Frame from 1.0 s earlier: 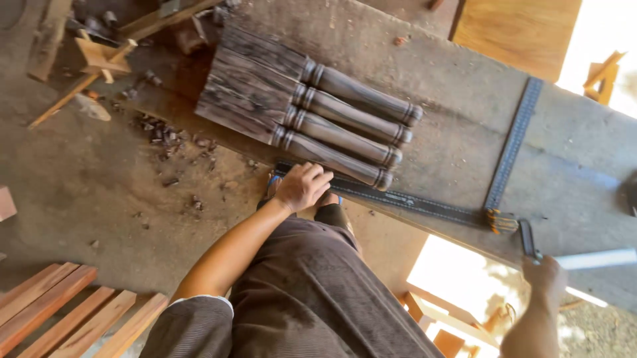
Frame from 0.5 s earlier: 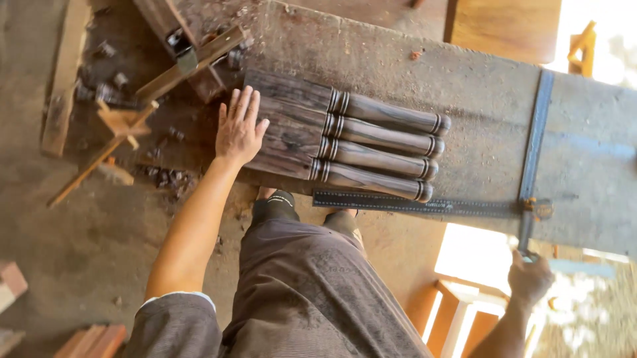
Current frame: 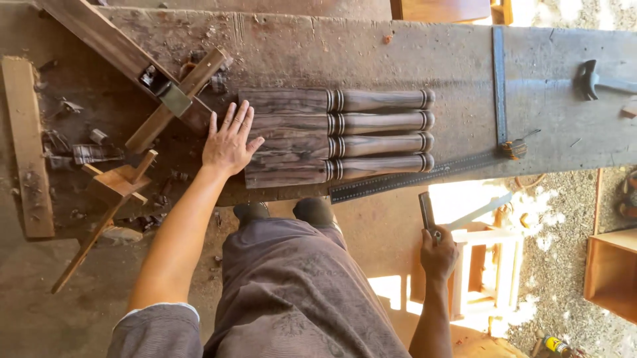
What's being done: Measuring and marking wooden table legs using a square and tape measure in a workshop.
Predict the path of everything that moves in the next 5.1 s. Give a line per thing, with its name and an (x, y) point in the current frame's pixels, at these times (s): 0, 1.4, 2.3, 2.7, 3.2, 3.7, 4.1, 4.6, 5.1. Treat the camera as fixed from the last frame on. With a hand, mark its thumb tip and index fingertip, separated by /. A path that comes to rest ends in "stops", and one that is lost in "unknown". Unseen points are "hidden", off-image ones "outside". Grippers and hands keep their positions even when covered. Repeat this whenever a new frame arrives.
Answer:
try square with black handle and steel blade: (453, 221) (447, 237) (430, 243) (432, 247) (431, 243) (432, 245) (394, 193) (236, 157) (234, 175)
left hand: (264, 139)/(251, 107) (247, 99)/(238, 86) (244, 87)/(247, 79) (242, 80)/(249, 81) (241, 79)/(248, 79) (242, 79)/(248, 77) (217, 145)/(212, 133) (185, 273)/(174, 263) (231, 237)/(230, 218)
right hand: (426, 231)/(434, 228) (421, 247)/(432, 243) (401, 250)/(410, 248) (401, 253)/(411, 252) (403, 250)/(412, 248) (403, 251)/(414, 248) (357, 220)/(366, 212) (256, 205)/(246, 194) (242, 240)/(241, 226)

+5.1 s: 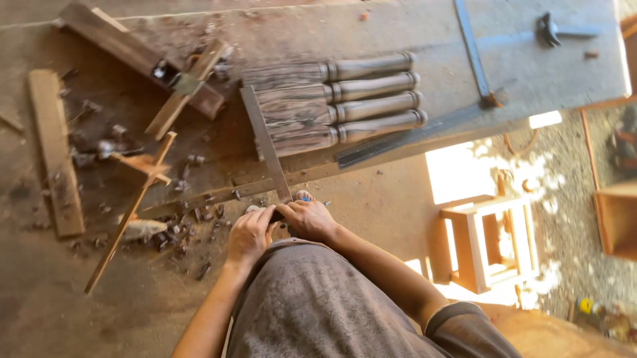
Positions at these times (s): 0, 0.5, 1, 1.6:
try square with black handle and steel blade: (272, 164) (300, 89) (311, 79) (317, 87)
orange and black tape measure: (493, 99) (493, 99) (501, 111) (421, 164)
left hand: (275, 223)/(272, 205) (297, 139)/(297, 122) (315, 126)/(312, 109) (418, 179)/(419, 152)
right hand: (286, 223)/(283, 211) (464, 139)/(476, 131) (490, 121)/(496, 103) (420, 167)/(410, 180)

